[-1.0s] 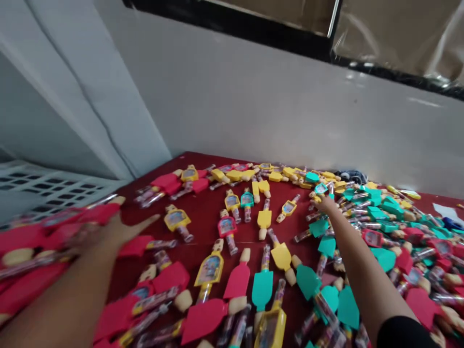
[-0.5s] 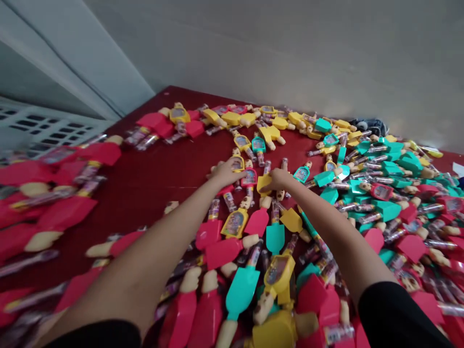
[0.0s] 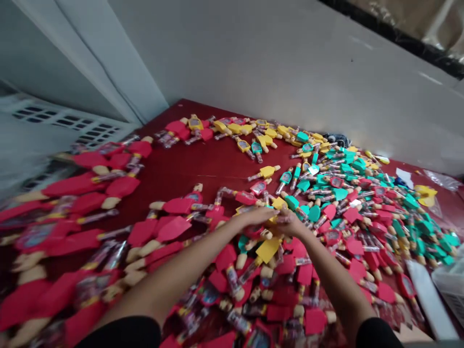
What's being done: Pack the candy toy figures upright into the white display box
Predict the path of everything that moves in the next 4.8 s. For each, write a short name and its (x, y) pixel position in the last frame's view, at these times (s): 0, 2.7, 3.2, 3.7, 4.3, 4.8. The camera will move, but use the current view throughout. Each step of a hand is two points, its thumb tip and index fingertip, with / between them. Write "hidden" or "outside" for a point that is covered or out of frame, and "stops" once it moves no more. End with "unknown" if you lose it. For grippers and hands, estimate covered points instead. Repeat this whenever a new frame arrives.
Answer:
yellow candy toy figure: hidden (289, 296) (289, 294) (299, 294) outside outside
left hand: (279, 210)/(278, 216) outside (301, 325)/(292, 293) (304, 322)/(289, 289) outside outside

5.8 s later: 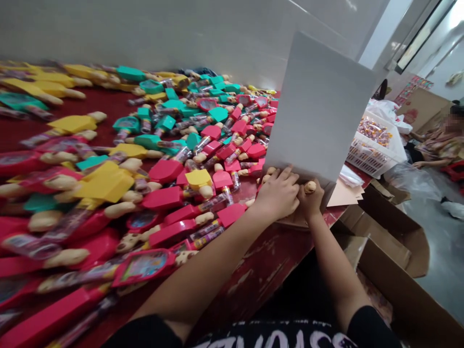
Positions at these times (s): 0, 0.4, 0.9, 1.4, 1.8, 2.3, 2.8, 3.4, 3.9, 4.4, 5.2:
yellow candy toy figure: (199, 179) (199, 179) (197, 177) (274, 274) (322, 216) (308, 204) (305, 197) stops
yellow candy toy figure: (107, 183) (107, 183) (107, 183) (107, 183) (107, 183) (107, 183) (107, 183) (89, 177) (183, 196) (333, 232) (293, 233)
left hand: (296, 196)/(296, 189) (299, 196)/(299, 191) (205, 197)/(207, 181) (268, 266)/(279, 240) (274, 207)/(255, 183) (273, 214)/(257, 196) (273, 214)/(258, 196) (166, 187)/(145, 169) (173, 222)/(171, 208) (278, 243)/(280, 228) (278, 248)/(280, 234)
right hand: (303, 186)/(308, 190) (301, 187)/(306, 193) (300, 225)/(307, 214) (262, 279)/(267, 244) (334, 209)/(340, 214) (319, 200)/(321, 204) (303, 193)/(307, 191) (290, 245)/(303, 231) (294, 253)/(297, 238) (345, 227)/(346, 229) (296, 229)/(294, 227)

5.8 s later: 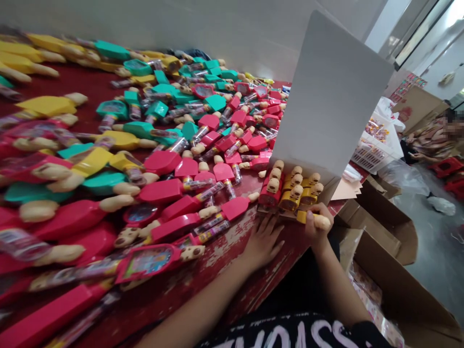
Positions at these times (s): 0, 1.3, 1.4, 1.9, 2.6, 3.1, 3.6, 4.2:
yellow candy toy figure: (305, 217) (310, 202) (311, 198) (307, 201) stops
teal candy toy figure: (104, 183) (104, 183) (104, 183) (104, 183) (103, 179) (307, 258) (324, 197) (322, 187)
left hand: (282, 241)/(283, 227) (281, 242)/(281, 231) (281, 241)/(281, 231) (271, 235)/(272, 223) (89, 178)/(65, 163) (301, 286)/(301, 242) (279, 233)/(280, 213) (279, 234)/(280, 213)
right hand: (309, 210)/(307, 214) (310, 195)/(315, 178) (313, 191)/(324, 175) (297, 205)/(321, 183) (342, 247)/(349, 240) (310, 263)/(318, 263) (333, 205)/(330, 200) (331, 196)/(327, 191)

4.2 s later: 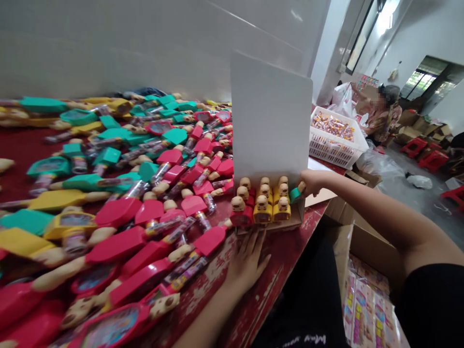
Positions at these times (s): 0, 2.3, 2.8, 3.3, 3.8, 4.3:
teal candy toy figure: hidden outside (170, 278) (317, 268) (308, 206) (297, 202)
left hand: (266, 253)/(263, 231) outside unknown
right hand: (305, 201)/(301, 197) (340, 231)/(343, 227) (330, 247)/(325, 239) (317, 255)/(320, 256) (316, 199)/(319, 201) (304, 195)/(312, 187)

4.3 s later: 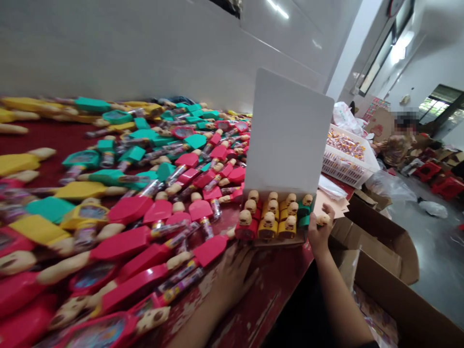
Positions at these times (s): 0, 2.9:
teal candy toy figure: (305, 220) (316, 221)
teal candy toy figure: (49, 209) (313, 259)
left hand: (255, 268)/(256, 250) (280, 234)/(271, 208)
right hand: (313, 213)/(322, 206) (339, 254)/(340, 260)

